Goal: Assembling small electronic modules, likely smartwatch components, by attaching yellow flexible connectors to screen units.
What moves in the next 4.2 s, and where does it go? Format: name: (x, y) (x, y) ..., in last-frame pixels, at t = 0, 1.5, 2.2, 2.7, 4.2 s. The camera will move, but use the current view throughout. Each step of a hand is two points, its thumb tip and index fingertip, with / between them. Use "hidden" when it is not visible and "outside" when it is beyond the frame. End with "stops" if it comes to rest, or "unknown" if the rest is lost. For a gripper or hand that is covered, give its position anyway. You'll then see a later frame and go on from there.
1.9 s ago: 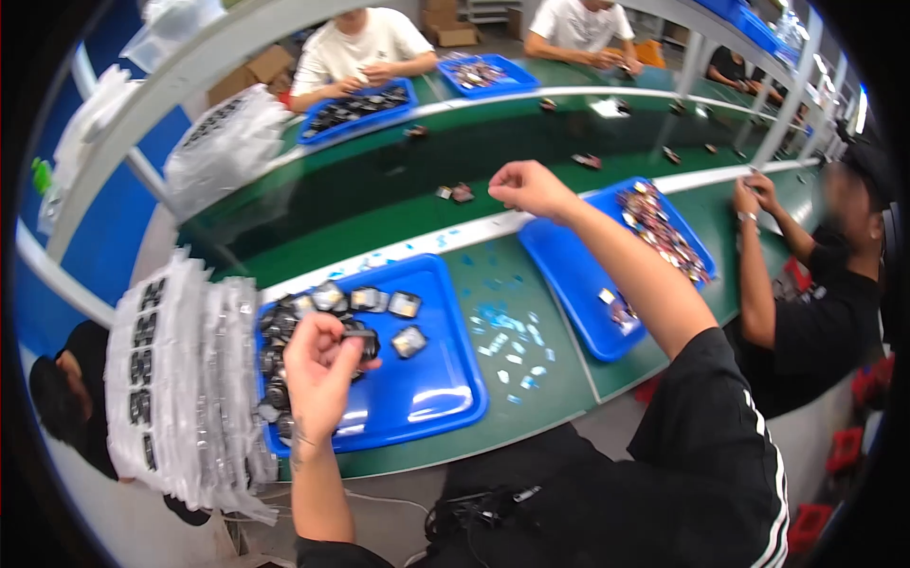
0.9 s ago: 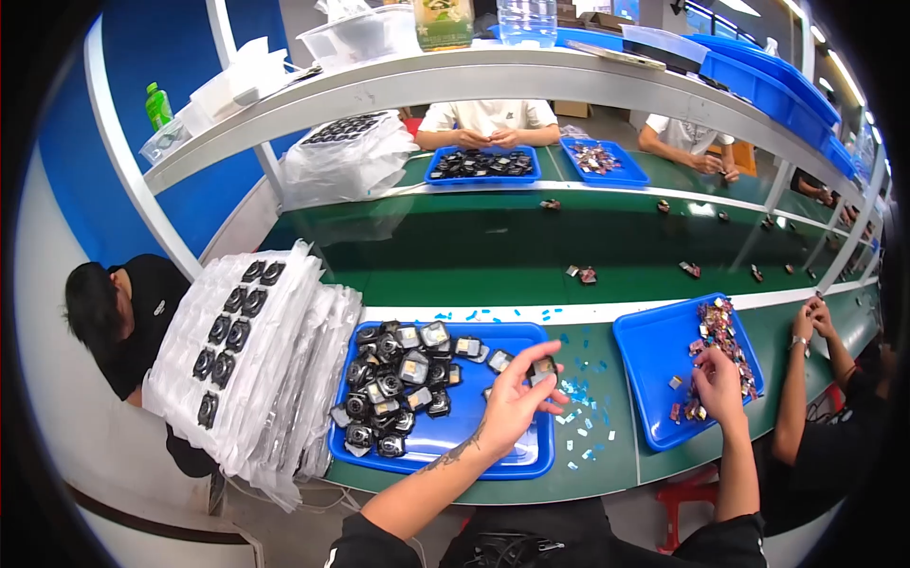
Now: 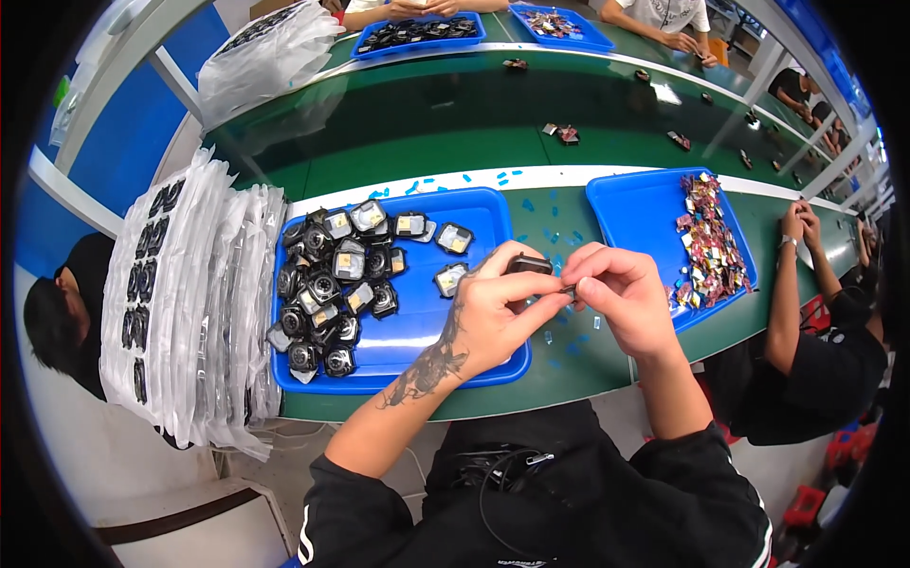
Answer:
black watch case with screen: (529, 267) (500, 234) (512, 239) (529, 238) (531, 234)
red circuit board with flex connectors: (567, 291) (547, 264) (559, 248) (530, 269) (550, 256)
left hand: (559, 301)/(557, 286) (534, 261)/(533, 254) (517, 251)/(524, 211) (527, 262)/(527, 223) (514, 242)/(520, 209)
right hand: (580, 283)/(572, 278) (564, 250)/(566, 238) (567, 248)/(560, 236) (546, 254)/(543, 240) (560, 271)/(564, 241)

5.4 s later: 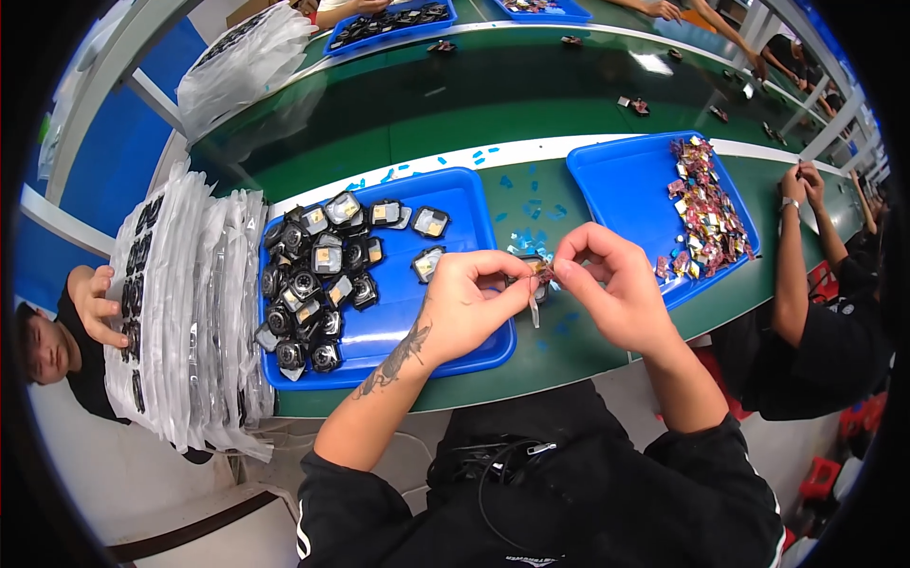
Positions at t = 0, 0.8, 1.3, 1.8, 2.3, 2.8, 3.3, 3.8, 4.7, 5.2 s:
black watch case with screen: (523, 270) (525, 246) (519, 208) (510, 117) (560, 99) stops
black watch case with screen: (429, 264) (429, 264) (435, 262) (441, 260) (389, 215) (423, 226) (437, 230) (475, 236) (461, 250) (441, 235)
red circuit board with flex connectors: (545, 273) (539, 260) (522, 226) (502, 119) (553, 100) stops
red circuit board with flex connectors: hidden hidden hidden hidden hidden (682, 232) (676, 190) (521, 254) (522, 273) (498, 251)
left hand: (531, 285)/(534, 278) (530, 275)/(536, 243) (473, 257)/(450, 182) (434, 261)/(431, 243) (385, 202)/(387, 181) (426, 218)/(421, 196) (467, 235)/(467, 208) (516, 270)/(514, 250) (501, 269)/(500, 261) (480, 237)/(479, 234)
right hand: (559, 268)/(558, 263) (546, 262)/(574, 218) (528, 213)/(539, 165) (507, 115)/(525, 102) (416, 213)/(423, 203) (686, 250)/(684, 242) (672, 214)/(671, 202) (531, 254)/(535, 241) (544, 242)/(544, 232) (683, 165)/(685, 161)

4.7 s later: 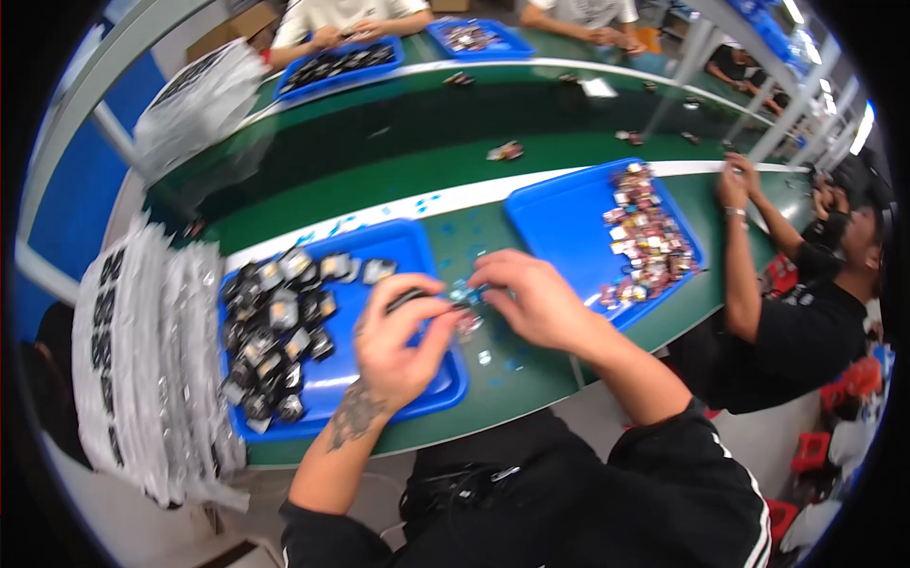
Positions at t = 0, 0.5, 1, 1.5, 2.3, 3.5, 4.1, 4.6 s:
black watch case with screen: (407, 301) (378, 292) (410, 304) (417, 296) (449, 285) (464, 292) (452, 290) (472, 310)
red circuit board with flex connectors: (466, 318) (435, 304) (459, 290) (484, 275) (449, 309) (464, 326) (472, 316) (491, 327)
left hand: (446, 317)/(444, 310) (423, 288)/(422, 285) (443, 309)/(440, 304) (430, 303)/(425, 260) (454, 304)/(462, 262) (462, 311)/(472, 272) (447, 299)/(437, 248) (476, 331)/(482, 313)
right hand: (486, 286)/(486, 276) (622, 192)/(624, 187) (449, 306)/(443, 282) (484, 278)/(476, 268) (470, 301)/(469, 289) (476, 305)/(475, 299) (491, 320)/(491, 280) (511, 308)/(515, 306)

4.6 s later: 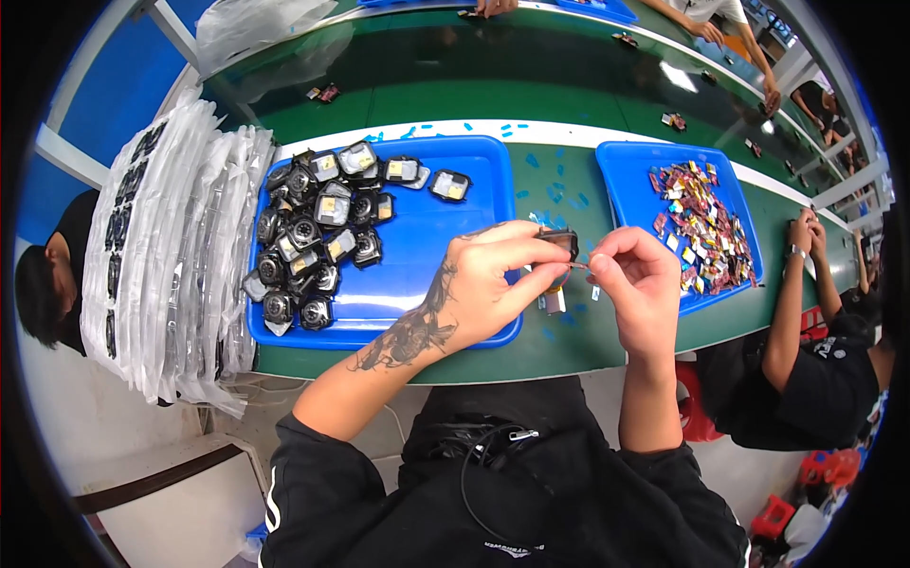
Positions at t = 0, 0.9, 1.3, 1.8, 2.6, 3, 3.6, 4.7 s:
black watch case with screen: (556, 244) (552, 235) (559, 236) (529, 92) (584, 108) stops
black watch case with screen: (449, 185) (449, 185) (449, 185) (450, 189) (451, 194) (464, 221) (519, 219) (516, 224)
red circuit board with flex connectors: (572, 268) (562, 258) (566, 255) (529, 106) (578, 108) stops
red circuit board with flex connectors: hidden hidden hidden hidden hidden (685, 277) (672, 248) (562, 243)
red circuit board with flex connectors: hidden hidden hidden hidden hidden (666, 289) (653, 270) (528, 301)
left hand: (546, 270)/(559, 253) (547, 267)/(563, 231) (545, 267)/(567, 241) (447, 221)/(463, 168) (454, 217)/(453, 187) (458, 226)/(456, 210) (539, 245)/(554, 218) (550, 259)/(551, 249)
right hand: (591, 256)/(594, 255) (568, 269)/(591, 223) (562, 265)/(587, 215) (536, 109)/(546, 78) (672, 194)/(675, 193) (683, 281)/(692, 273) (675, 252)/(680, 253) (572, 254)/(576, 247)

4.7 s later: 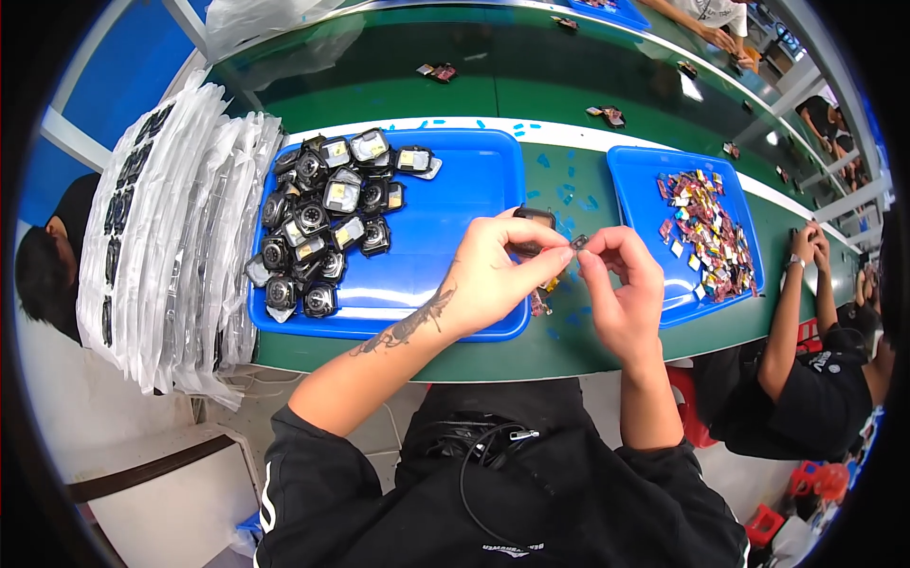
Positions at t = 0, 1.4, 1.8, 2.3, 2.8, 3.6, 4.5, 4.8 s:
black watch case with screen: (533, 224) (556, 218) (577, 222) (585, 231) (592, 224) (584, 263) (588, 254) (568, 139)
red circuit board with flex connectors: (576, 246) (597, 253) (600, 250) (607, 263) (640, 262) (620, 275) (597, 265) (567, 153)
left hand: (564, 261)/(565, 251) (546, 244)/(554, 190) (556, 252)/(567, 202) (552, 254)/(568, 208) (551, 242)/(559, 188) (561, 290)/(572, 279) (564, 276)/(572, 212) (468, 205)/(455, 145)
right hand: (585, 257)/(590, 250) (598, 259)/(602, 247) (574, 244)/(577, 231) (571, 248)/(575, 238) (587, 266)/(609, 228) (594, 266)/(597, 263) (567, 262)/(593, 227) (571, 147)/(579, 129)

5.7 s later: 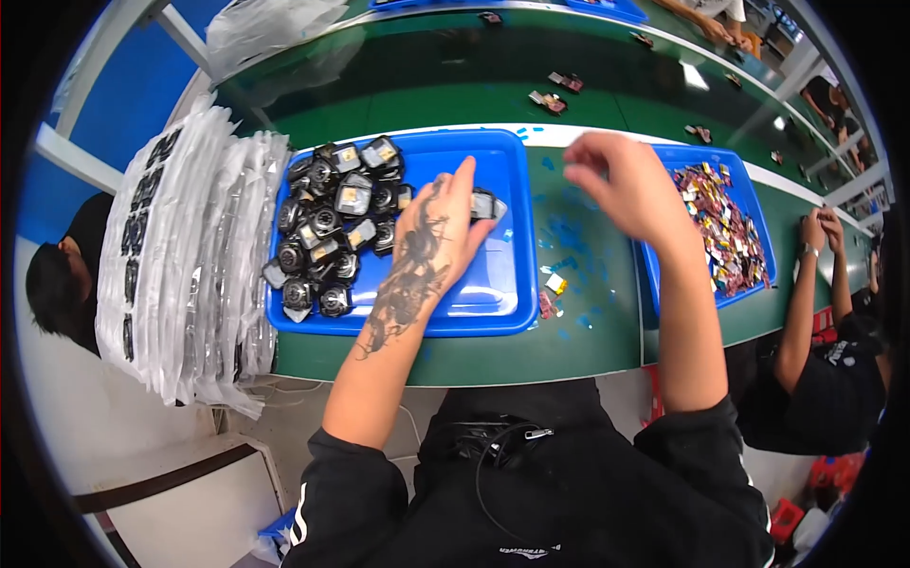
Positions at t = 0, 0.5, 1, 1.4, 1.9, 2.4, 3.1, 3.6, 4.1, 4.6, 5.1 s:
black watch case with screen: (481, 206) (513, 210) (542, 217) (559, 228) (545, 223) (551, 245) (539, 225) (562, 252) (589, 236) (592, 238) (610, 259)
red circuit board with flex connectors: (547, 304) (562, 292) (571, 270) (572, 284) (561, 262) (569, 289) (611, 256) (571, 272) (587, 267) (578, 279) (576, 288)
left hand: (489, 224)/(476, 179) (511, 207)/(495, 200) (569, 257)/(570, 248) (566, 262)/(570, 261) (556, 245)/(565, 245) (573, 265)/(581, 278) (544, 236)/(549, 209) (554, 253)/(554, 233) (565, 258)/(575, 221) (570, 264)/(582, 228) (570, 270)/(590, 239)
right hand: (578, 173)/(580, 162) (566, 310)/(573, 292) (583, 262)/(580, 259) (574, 243)/(578, 238) (574, 271)/(583, 263) (582, 256)/(570, 237) (618, 242)/(615, 238) (573, 279)/(576, 259) (596, 259)/(599, 243) (591, 256)/(596, 248) (594, 261)/(633, 250)

